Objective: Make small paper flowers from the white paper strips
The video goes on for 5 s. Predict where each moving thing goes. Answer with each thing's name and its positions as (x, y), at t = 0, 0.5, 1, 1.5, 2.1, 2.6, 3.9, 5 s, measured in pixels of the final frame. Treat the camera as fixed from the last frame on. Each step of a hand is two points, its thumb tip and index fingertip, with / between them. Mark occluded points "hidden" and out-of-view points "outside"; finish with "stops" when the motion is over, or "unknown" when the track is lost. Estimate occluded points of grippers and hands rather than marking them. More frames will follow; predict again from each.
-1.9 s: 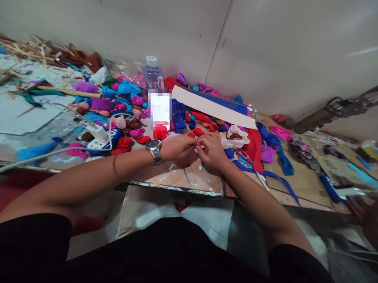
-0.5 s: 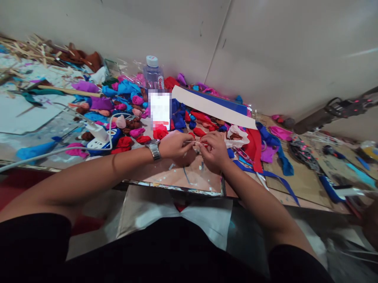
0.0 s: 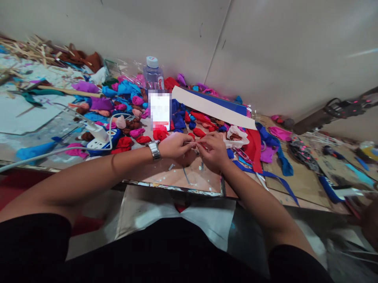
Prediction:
left hand: (198, 145)/(190, 151) (197, 145)/(191, 152) (196, 146)/(191, 151) (197, 143)/(191, 150) (196, 144)/(193, 146) (197, 144)/(197, 144) (197, 144)/(196, 145) (197, 145)/(190, 151)

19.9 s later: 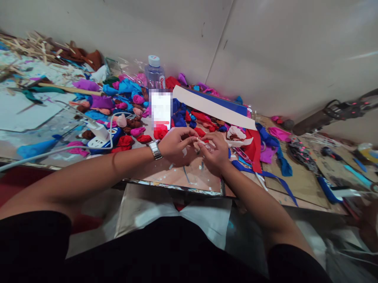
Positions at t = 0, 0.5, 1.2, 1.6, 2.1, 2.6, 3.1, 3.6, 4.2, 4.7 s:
white crepe paper strip: (201, 145) (199, 147) (200, 146) (201, 150) (202, 152) (202, 154) (202, 156) (202, 158) (201, 158) (203, 153)
left hand: (199, 139)/(198, 139) (198, 143)/(198, 141) (200, 141)/(198, 142) (199, 141)/(199, 144) (201, 145)/(199, 144) (199, 145)/(199, 145) (199, 147)/(197, 148) (199, 149)/(195, 151) (199, 149)/(198, 149) (199, 142)/(197, 140)

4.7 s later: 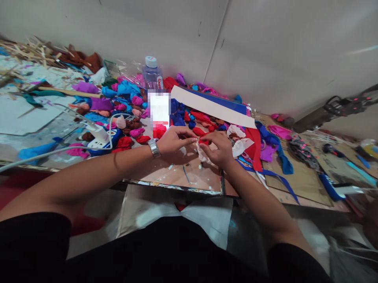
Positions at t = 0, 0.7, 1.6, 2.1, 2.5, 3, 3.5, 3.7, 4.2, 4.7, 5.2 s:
white crepe paper strip: (202, 153) (202, 148) (200, 147) (201, 146) (201, 145) (199, 146) (201, 143) stops

